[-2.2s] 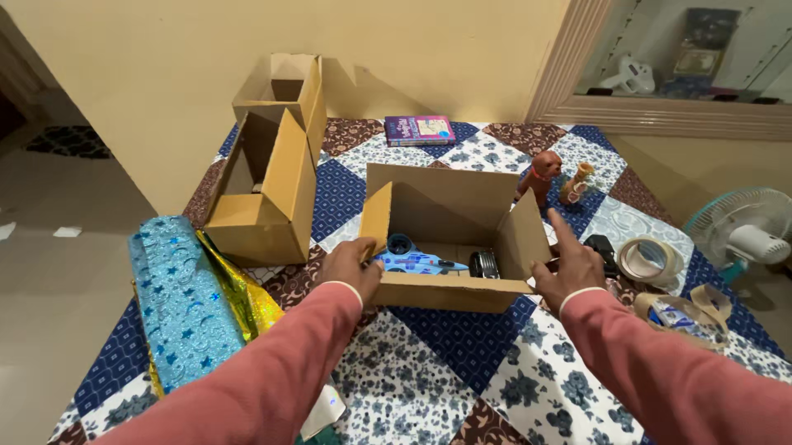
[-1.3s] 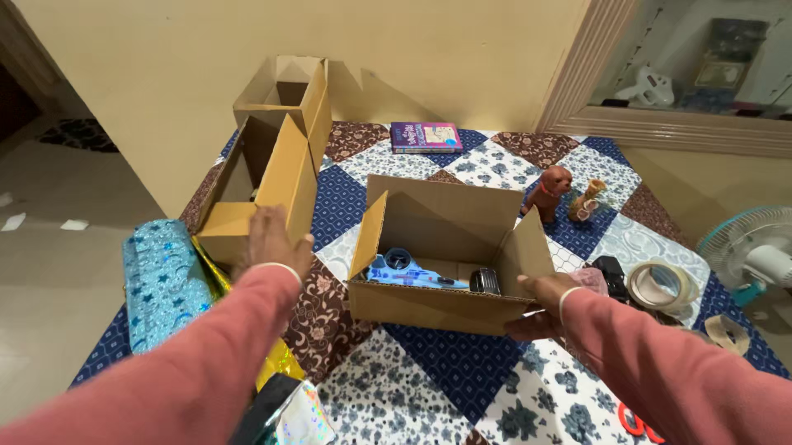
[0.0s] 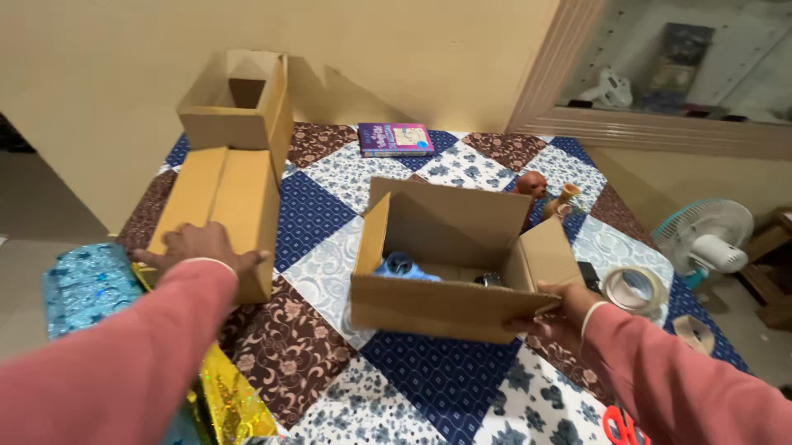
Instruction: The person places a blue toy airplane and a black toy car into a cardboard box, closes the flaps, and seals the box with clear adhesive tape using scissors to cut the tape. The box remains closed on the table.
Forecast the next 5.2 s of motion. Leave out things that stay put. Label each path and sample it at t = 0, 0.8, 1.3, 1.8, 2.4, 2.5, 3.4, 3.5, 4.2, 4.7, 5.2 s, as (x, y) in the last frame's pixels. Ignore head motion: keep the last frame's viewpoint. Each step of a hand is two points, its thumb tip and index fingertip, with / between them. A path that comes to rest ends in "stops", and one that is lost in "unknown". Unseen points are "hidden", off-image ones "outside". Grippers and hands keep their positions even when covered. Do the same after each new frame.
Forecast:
large open cardboard box: (452, 266) (489, 221) (482, 220) (491, 214) stops
long tan cardboard box: (220, 220) (284, 233) (314, 274) (332, 296) (381, 308) (389, 308) (404, 309) (407, 306) (388, 314) (411, 311) (414, 317)
roll of clear tape: (634, 288) (634, 288) (634, 288) (634, 288) (634, 288) (634, 288) (634, 288) (634, 288) (641, 296) (659, 259) (557, 237)
left hand: (267, 259)/(212, 240) (285, 293)/(232, 239) (328, 362)/(266, 292) (308, 403)/(271, 316) (317, 389)/(334, 306) (325, 387)/(344, 301) (357, 361)/(365, 297) (376, 357)/(366, 288) (485, 294)/(454, 275) (531, 258)/(508, 256) (500, 190)/(493, 226)
right hand: (544, 279)/(531, 288) (558, 261)/(544, 262) (537, 260)/(521, 273) (381, 240)/(389, 204) (445, 311)/(442, 288) (445, 320)/(444, 296) (492, 364)/(460, 303) (509, 362)/(481, 299) (635, 311)/(631, 289) (654, 267)/(654, 253) (593, 260)/(589, 250)

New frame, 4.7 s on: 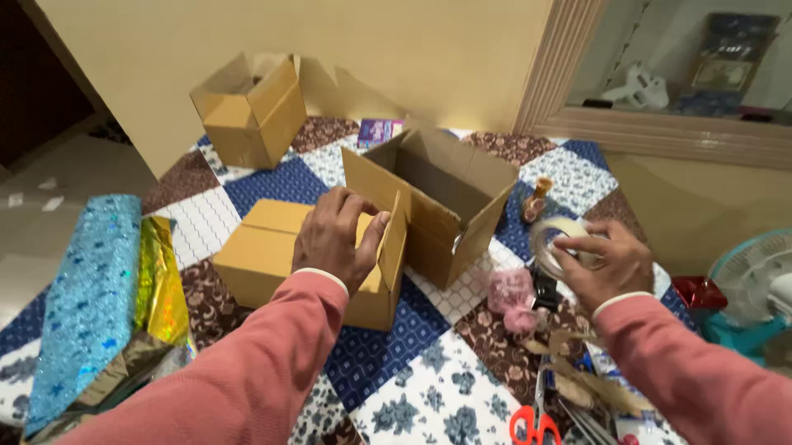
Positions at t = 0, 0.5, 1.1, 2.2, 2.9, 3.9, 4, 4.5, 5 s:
roll of clear tape: (561, 246) (362, 187) (248, 181) (255, 119) (259, 114) (256, 87) (265, 89) (252, 85) (253, 97)
left hand: (387, 216)/(371, 213) (332, 146)/(353, 184) (255, 196)/(266, 180) (256, 93)/(281, 106) (274, 147)/(291, 128) (269, 118)/(285, 96) (276, 128)/(291, 105) (244, 91)/(264, 80) (244, 65)/(268, 72)
right hand: (558, 254)/(560, 241) (373, 201)/(356, 188) (256, 185)/(282, 143) (268, 149)/(278, 99) (274, 111)/(272, 109) (280, 90)/(277, 80) (271, 75)/(266, 74) (265, 100)/(261, 85) (270, 84)/(264, 81)

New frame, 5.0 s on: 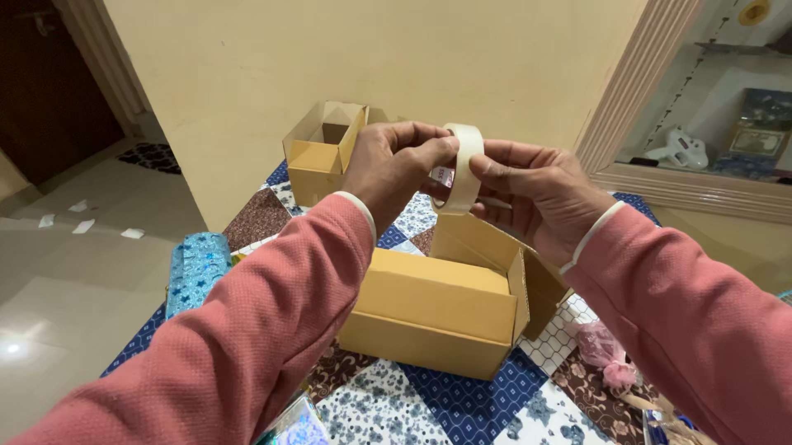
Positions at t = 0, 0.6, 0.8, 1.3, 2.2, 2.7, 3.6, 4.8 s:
roll of clear tape: (458, 167) (460, 190) (453, 192) (463, 191) (449, 187) (461, 178) (459, 187) (481, 211)
left hand: (452, 140)/(455, 143) (465, 156)/(464, 167) (455, 160)/(455, 169) (453, 185)/(463, 173) (453, 171)/(454, 174) (452, 171)/(463, 166) (455, 174)/(460, 181) (466, 189)/(472, 186)
right hand: (485, 159)/(462, 152) (496, 157)/(473, 159) (489, 169)/(476, 154) (493, 163)/(474, 155) (471, 202)/(455, 169) (486, 166)/(461, 163) (489, 170)/(466, 171) (498, 194)/(480, 198)

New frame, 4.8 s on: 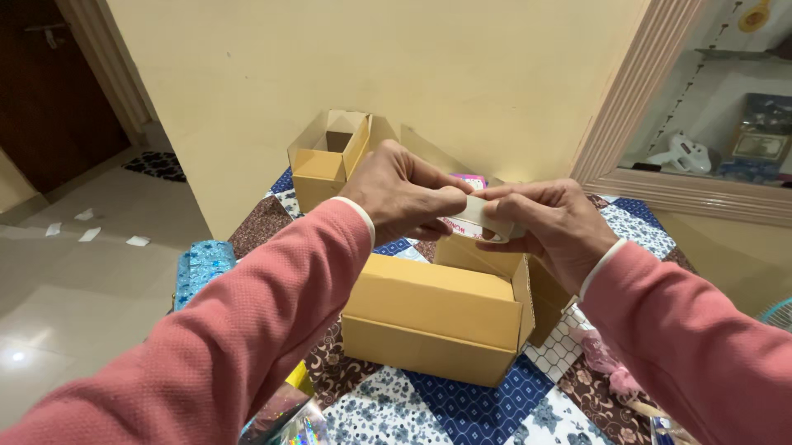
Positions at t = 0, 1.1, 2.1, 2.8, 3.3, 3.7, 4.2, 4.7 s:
left hand: (466, 195)/(471, 193) (484, 204)/(461, 207) (477, 214)/(476, 185) (483, 201)/(492, 169) (477, 209)/(489, 180) (473, 209)/(485, 179) (472, 206)/(453, 208) (471, 214)/(453, 211)
right hand: (498, 200)/(479, 204) (492, 208)/(478, 208) (524, 185)/(494, 193) (516, 182)/(481, 193) (501, 180)/(487, 200) (492, 186)/(480, 203) (483, 227)/(459, 208) (480, 232)/(457, 214)

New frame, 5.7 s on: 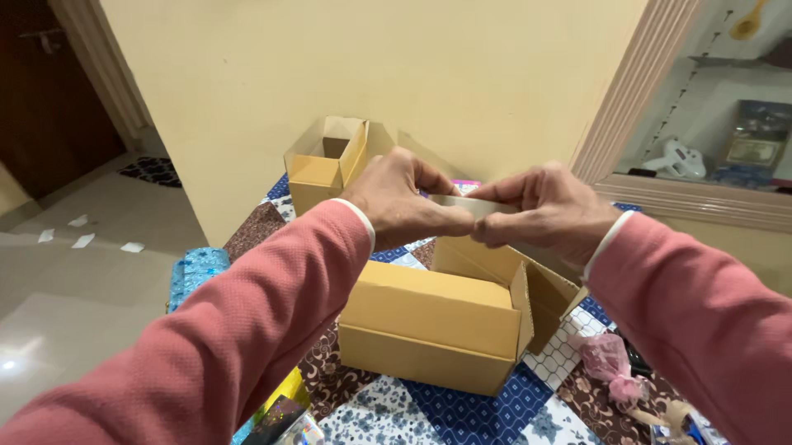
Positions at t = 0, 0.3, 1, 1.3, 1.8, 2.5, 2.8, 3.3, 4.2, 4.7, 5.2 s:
roll of clear tape: (474, 211) (475, 215) (487, 222) (486, 222) (488, 220) (486, 221) (481, 216) (478, 218) (477, 212) (478, 215) (477, 219)
left hand: (465, 225)/(450, 204) (467, 226)/(453, 215) (467, 224)/(458, 217) (466, 223)/(459, 215) (466, 219)/(460, 219) (465, 210)/(456, 216) (468, 221)/(456, 213) (465, 225)/(456, 208) (458, 234)/(456, 204) (463, 232)/(452, 204) (464, 234)/(461, 209)

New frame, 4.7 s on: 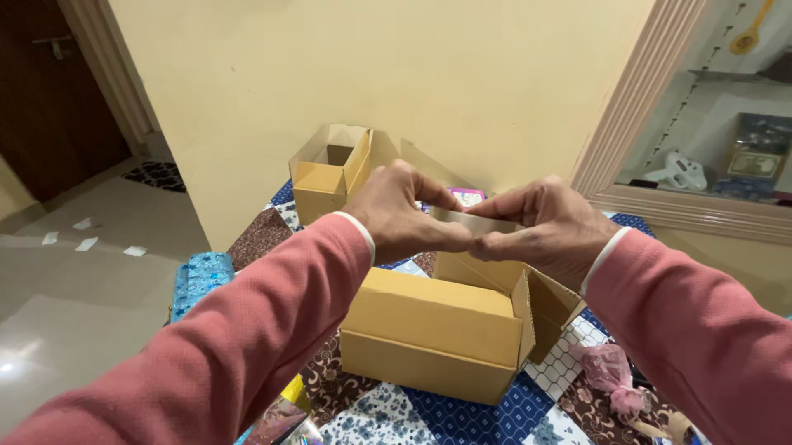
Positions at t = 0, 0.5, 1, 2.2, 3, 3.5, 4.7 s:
roll of clear tape: (476, 225) (476, 228) (487, 206) (488, 204) (487, 207) (480, 202) (481, 293)
left hand: (462, 242)/(451, 213) (463, 243)/(460, 218) (463, 210)/(452, 177) (465, 202)/(462, 198) (473, 213)/(448, 205) (451, 179)/(452, 193) (458, 237)/(454, 229)
right hand: (479, 247)/(458, 226) (481, 250)/(460, 228) (486, 225)/(475, 209) (483, 225)/(474, 210) (484, 227)/(470, 208) (485, 225)/(472, 206) (493, 331)/(487, 306)

